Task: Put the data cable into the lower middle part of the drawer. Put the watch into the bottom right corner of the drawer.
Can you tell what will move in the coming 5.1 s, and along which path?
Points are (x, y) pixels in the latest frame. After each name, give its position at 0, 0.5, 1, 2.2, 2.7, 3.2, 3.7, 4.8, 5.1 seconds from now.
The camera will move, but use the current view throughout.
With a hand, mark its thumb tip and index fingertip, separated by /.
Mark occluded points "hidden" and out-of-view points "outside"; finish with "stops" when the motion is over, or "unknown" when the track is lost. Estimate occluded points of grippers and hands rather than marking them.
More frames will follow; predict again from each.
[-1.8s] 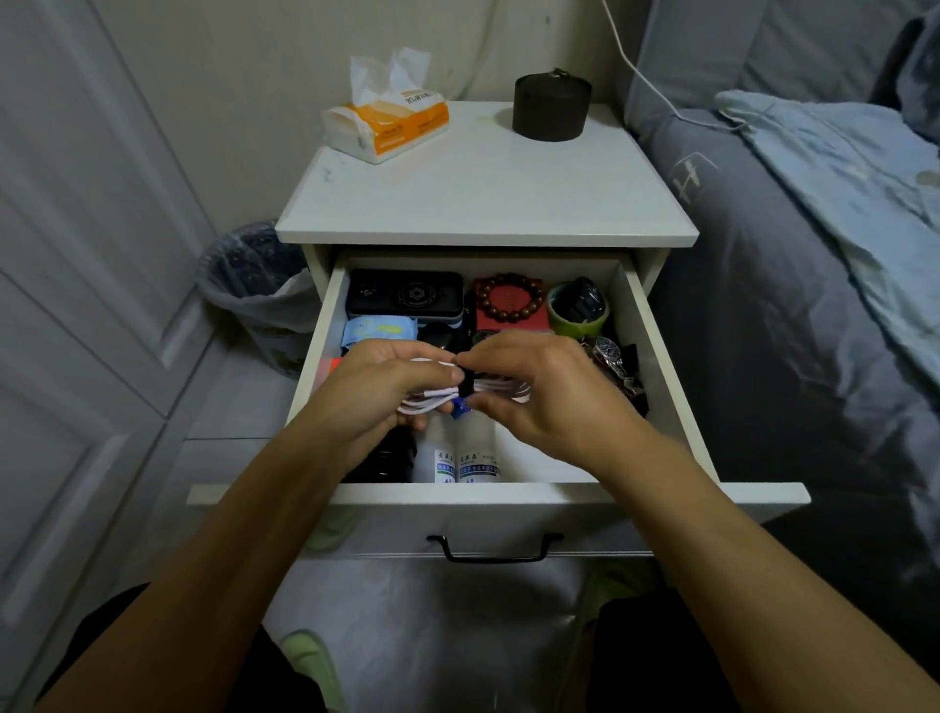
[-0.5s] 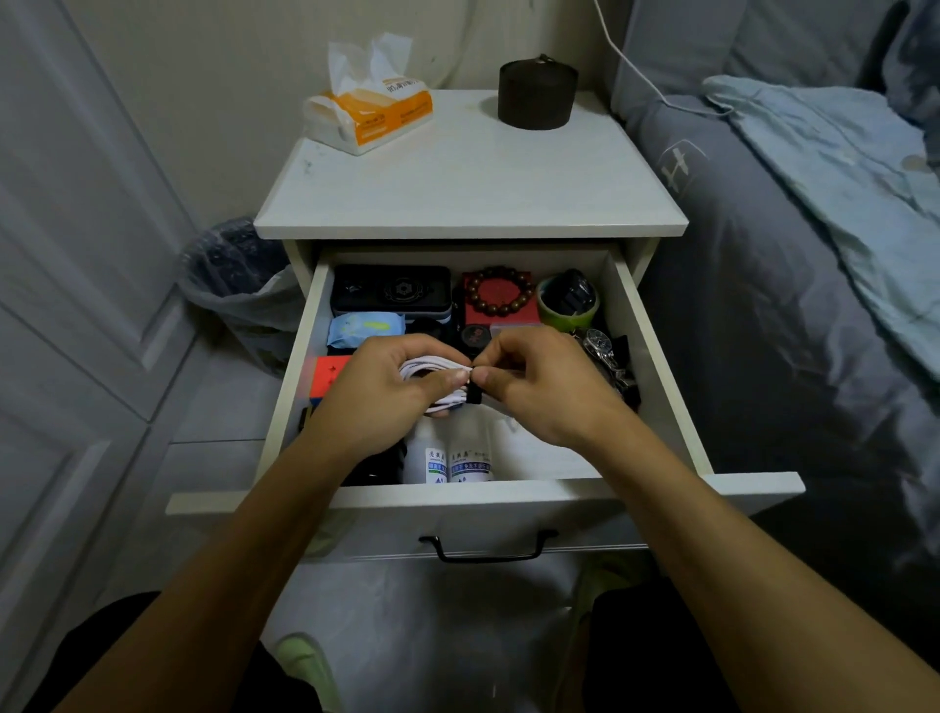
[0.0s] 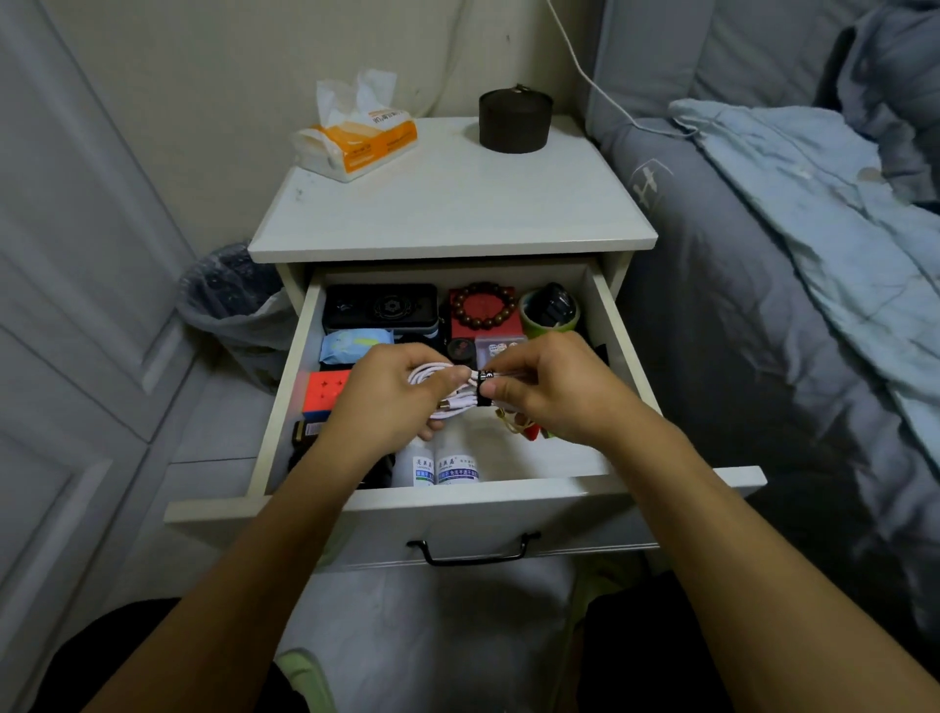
coiled white data cable: (468, 388) (544, 419) (543, 457) (536, 469) stops
silver metal wristwatch: (579, 354) (579, 354) (579, 354) (578, 346) (560, 352) (566, 352) (553, 394) (543, 428) (535, 442)
left hand: (463, 365)/(462, 373) (524, 408)/(527, 405) (522, 437)/(531, 432) (521, 377)/(533, 373) (520, 370)/(524, 364) (567, 340)/(562, 322) (520, 393)/(504, 400) (510, 421)/(530, 422) (501, 433)/(506, 440)
right hand: (481, 381)/(486, 398) (582, 413)/(559, 399) (617, 406)/(594, 401) (594, 381)/(588, 371) (587, 342)/(583, 333) (575, 343)/(561, 329) (601, 404)/(591, 408) (592, 426)/(594, 440) (593, 446)/(587, 438)

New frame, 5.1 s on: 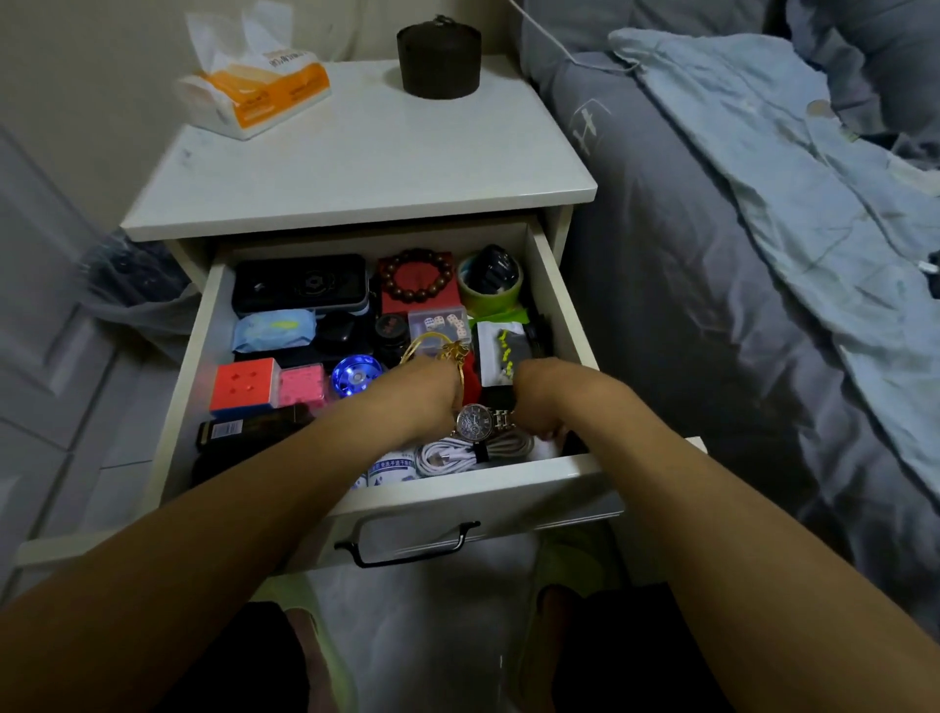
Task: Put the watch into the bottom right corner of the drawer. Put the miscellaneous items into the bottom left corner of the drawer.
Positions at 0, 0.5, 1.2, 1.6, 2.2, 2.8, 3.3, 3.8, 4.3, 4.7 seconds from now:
left hand: (438, 416)/(444, 423) (434, 412)/(444, 410) (424, 411)/(434, 411) (425, 409)/(436, 413) (428, 413)/(442, 411) (338, 351)/(363, 334) (326, 350)/(339, 314) (342, 342)/(340, 304) (307, 425)/(305, 403) (300, 476)/(317, 424)
right hand: (535, 422)/(530, 412) (527, 427)/(536, 442) (530, 416)/(533, 415) (527, 406)/(524, 387) (530, 423)/(527, 411) (466, 357)/(482, 362) (406, 335)/(401, 341) (395, 345)/(395, 348) (377, 431)/(389, 404) (378, 451)/(397, 432)

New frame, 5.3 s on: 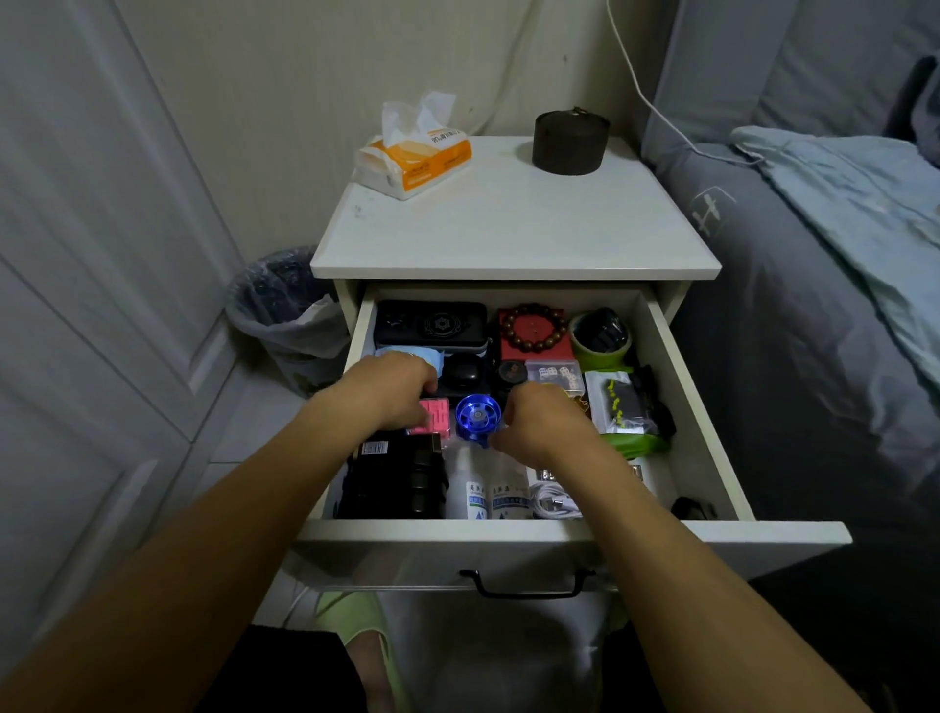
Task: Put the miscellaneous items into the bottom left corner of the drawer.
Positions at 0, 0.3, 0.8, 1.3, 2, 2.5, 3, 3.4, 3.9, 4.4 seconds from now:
white drawer with black handle: (519, 457) (519, 457) (519, 457) (519, 457) (527, 470) (536, 469) (532, 435) (531, 412) (517, 366) (509, 327)
left hand: (426, 414)/(436, 391) (433, 428)/(440, 396) (432, 417)/(443, 373) (543, 425)/(556, 414) (626, 531)/(623, 522) (629, 547)/(628, 520) (571, 484)/(558, 453) (529, 443)/(518, 466) (507, 395)/(506, 367) (530, 357)/(500, 306)
right hand: (487, 439)/(518, 427) (491, 433)/(507, 416) (510, 428)/(511, 410) (639, 440)/(628, 429) (675, 526)/(671, 519) (679, 531)/(675, 517) (631, 476)/(624, 461) (631, 439)/(614, 421) (628, 414)/(616, 409) (629, 405)/(623, 406)

